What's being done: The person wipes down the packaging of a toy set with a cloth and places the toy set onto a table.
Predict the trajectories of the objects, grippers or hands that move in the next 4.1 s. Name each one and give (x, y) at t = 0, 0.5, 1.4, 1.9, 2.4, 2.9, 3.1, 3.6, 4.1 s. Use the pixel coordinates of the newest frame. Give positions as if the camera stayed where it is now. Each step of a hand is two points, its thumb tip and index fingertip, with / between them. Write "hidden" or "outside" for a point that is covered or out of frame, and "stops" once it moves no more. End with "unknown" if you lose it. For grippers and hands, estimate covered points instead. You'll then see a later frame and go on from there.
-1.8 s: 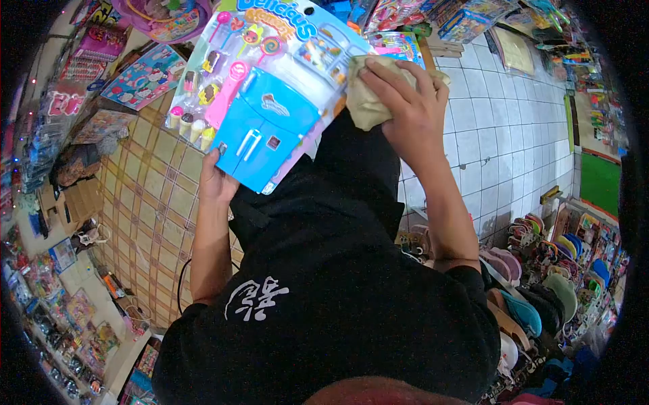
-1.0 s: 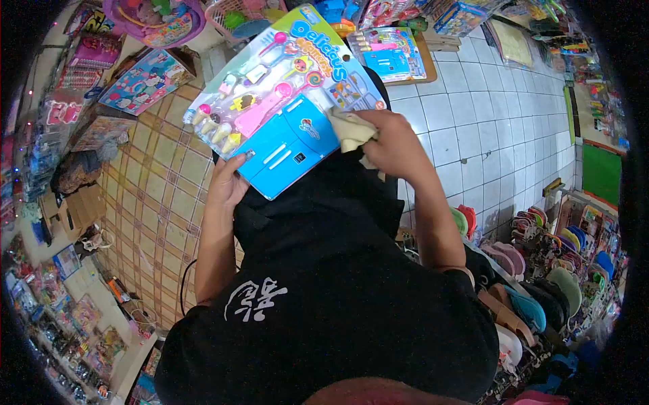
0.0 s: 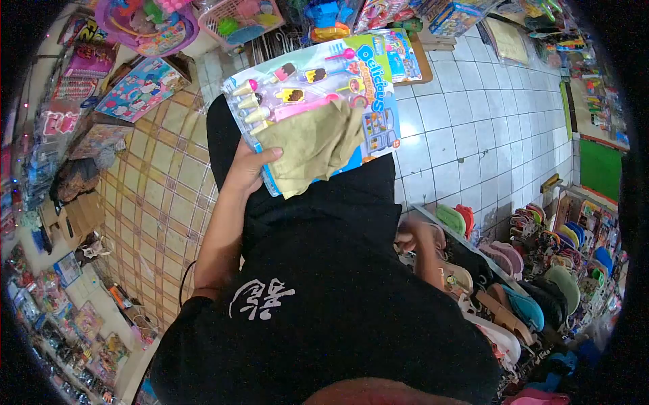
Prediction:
pale yellow cloth: (312, 144) (314, 139) (316, 142) (317, 142) (325, 133) (338, 144) (360, 131) (386, 121) (402, 104)
left hand: (281, 150)/(272, 118) (281, 139)/(263, 108) (284, 143)/(264, 112) (284, 142)/(264, 112) (285, 138)/(266, 111) (279, 130)/(266, 110) stops
right hand: (413, 222)/(417, 227) (459, 277)/(457, 283) (430, 259)/(430, 262) (404, 256)/(406, 258) (316, 170)/(310, 129) (344, 176)/(325, 151) (362, 157)/(350, 132) (382, 147)/(376, 118) (402, 120)/(412, 96)

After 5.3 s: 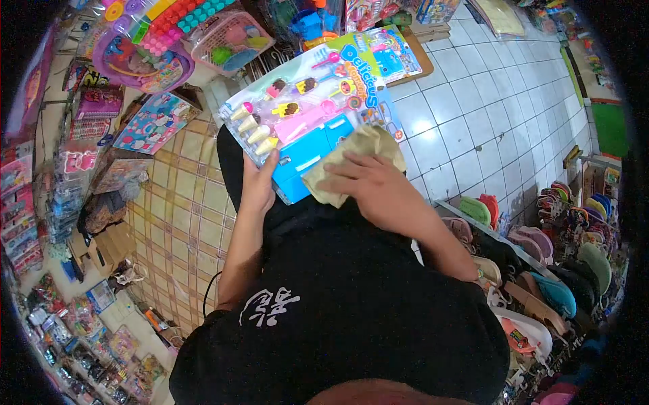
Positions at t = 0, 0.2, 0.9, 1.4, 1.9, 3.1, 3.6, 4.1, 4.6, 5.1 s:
ice cream and blue fridge toy set pack: (309, 114) (306, 118) (305, 111) (314, 111) (316, 114) (298, 126) (265, 98) (315, 103) (350, 146) (324, 123)
pale yellow cloth: (353, 164) (359, 139) (404, 133) (354, 176) (346, 108) (363, 63) (381, 199) (384, 200) (432, 188) (445, 141)
left hand: (277, 150)/(261, 131) (273, 152)/(262, 134) (268, 146)/(261, 133) (281, 144)/(269, 128) (304, 165)/(277, 129) (289, 170)/(252, 122) (240, 143)/(229, 129) (233, 159)/(242, 132) (314, 164)/(320, 151) (298, 138)/(304, 130)
right hand: (363, 190)/(328, 181) (378, 157)/(343, 137) (408, 151)/(392, 125) (350, 200)/(331, 189) (346, 141)/(306, 123) (365, 87)/(351, 61) (370, 156)/(357, 162) (378, 155)/(362, 156) (411, 162)/(405, 164) (448, 143)/(451, 123)

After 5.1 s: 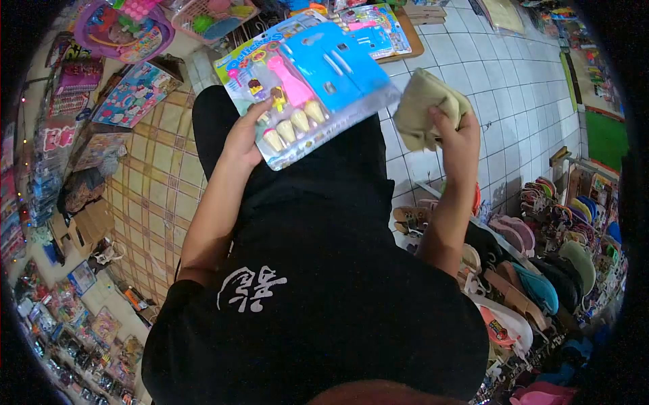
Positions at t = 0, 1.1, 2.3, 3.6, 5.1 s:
ice cream and blue fridge toy set pack: (299, 86) (281, 77) (288, 86) (294, 87) (281, 88)
pale yellow cloth: (428, 109) (396, 106) (394, 136) (358, 103) (288, 137)
left hand: (270, 99)/(278, 93) (273, 105)/(273, 92) (280, 113)/(273, 94) (285, 128)/(275, 99) (214, 90)/(234, 74)
right hand: (431, 112)/(436, 92) (370, 125)/(357, 118) (387, 141)/(369, 131) (342, 135)/(315, 114) (290, 175)/(261, 143)

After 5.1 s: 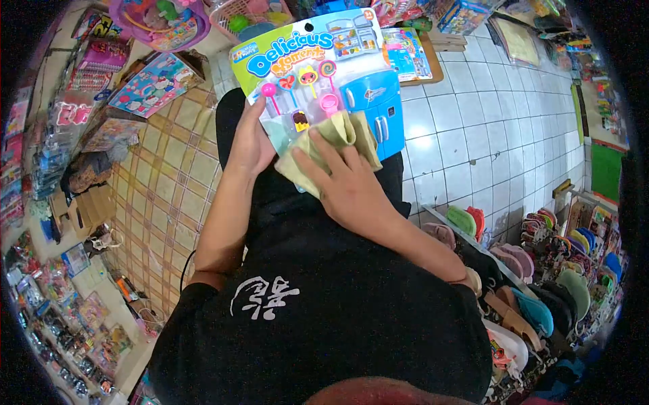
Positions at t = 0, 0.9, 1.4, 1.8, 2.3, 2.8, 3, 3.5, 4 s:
pale yellow cloth: (327, 150) (330, 158) (321, 129) (320, 157) (322, 118) (349, 95) (386, 68) (407, 50) (420, 46)
left hand: (258, 92)/(277, 80) (248, 93)/(293, 79) (249, 98)/(299, 85) (242, 89)/(284, 74) (251, 104)/(295, 91) (256, 109)/(294, 90) (251, 108)/(288, 86) (223, 81)/(296, 56) (217, 86)/(293, 63)
right hand: (323, 186)/(300, 152) (336, 193)/(293, 177) (312, 164)/(272, 153) (331, 195)/(285, 186) (315, 173)/(274, 160) (339, 140)/(297, 115) (374, 99)/(344, 64) (401, 76)/(375, 27) (413, 75)/(394, 25)

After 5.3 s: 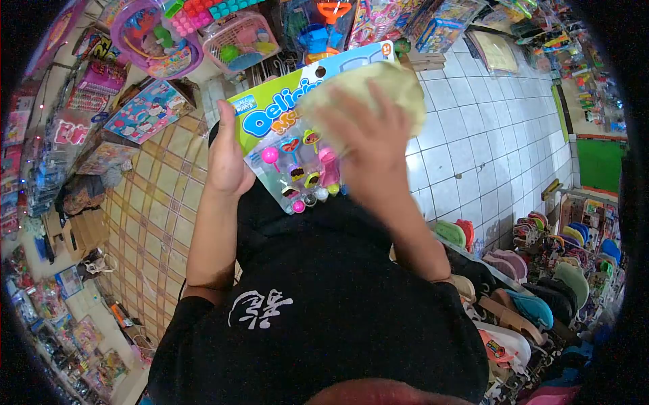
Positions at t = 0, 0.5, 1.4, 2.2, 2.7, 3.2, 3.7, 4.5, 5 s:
ice cream and blue fridge toy set pack: (316, 124) (312, 126) (309, 128) (317, 127) (316, 124) (310, 121) (298, 120) (284, 123) (274, 130)
pale yellow cloth: (365, 106) (352, 99) (387, 93) (401, 115) (390, 115) (328, 121) (314, 125) (432, 140) (367, 171)
left hand: (218, 98)/(270, 87) (216, 104)/(275, 94) (206, 108)/(265, 92) (217, 100)/(268, 89) (249, 125)/(283, 110) (251, 107)/(280, 101) (246, 108)/(274, 103) (217, 108)/(242, 102) (205, 127)/(232, 118)
right hand: (342, 139)/(318, 112) (339, 133)/(303, 98) (383, 119)/(358, 90) (381, 140)/(358, 123) (373, 129)/(357, 106) (305, 156)/(280, 129) (318, 155)/(273, 133) (444, 143)/(440, 119) (364, 165)/(370, 149)

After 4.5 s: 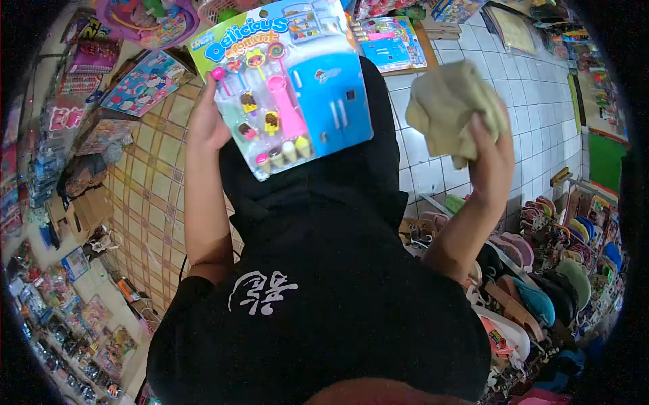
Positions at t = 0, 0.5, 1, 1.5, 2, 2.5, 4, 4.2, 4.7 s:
ice cream and blue fridge toy set pack: (286, 86) (276, 93) (278, 95) (286, 100) (285, 103) (284, 103) (277, 103) (273, 103) (271, 101)
pale yellow cloth: (454, 111) (378, 140) (390, 111) (421, 113) (396, 105) (374, 100) (306, 61) (306, 52) (332, 89)
left hand: (211, 73)/(240, 65) (200, 94)/(230, 83) (192, 101)/(225, 86) (212, 120)/(225, 86) (250, 126)/(243, 92) (256, 126)/(246, 95) (253, 127)/(245, 103) (250, 128)/(239, 103) (240, 104)/(237, 88)
right hand: (469, 116)/(464, 89) (376, 134)/(383, 116) (392, 107)/(404, 92) (416, 116)/(422, 93) (376, 113)/(345, 96) (355, 116)/(319, 100) (284, 89)/(244, 63) (285, 80)/(244, 59) (324, 121)/(289, 107)

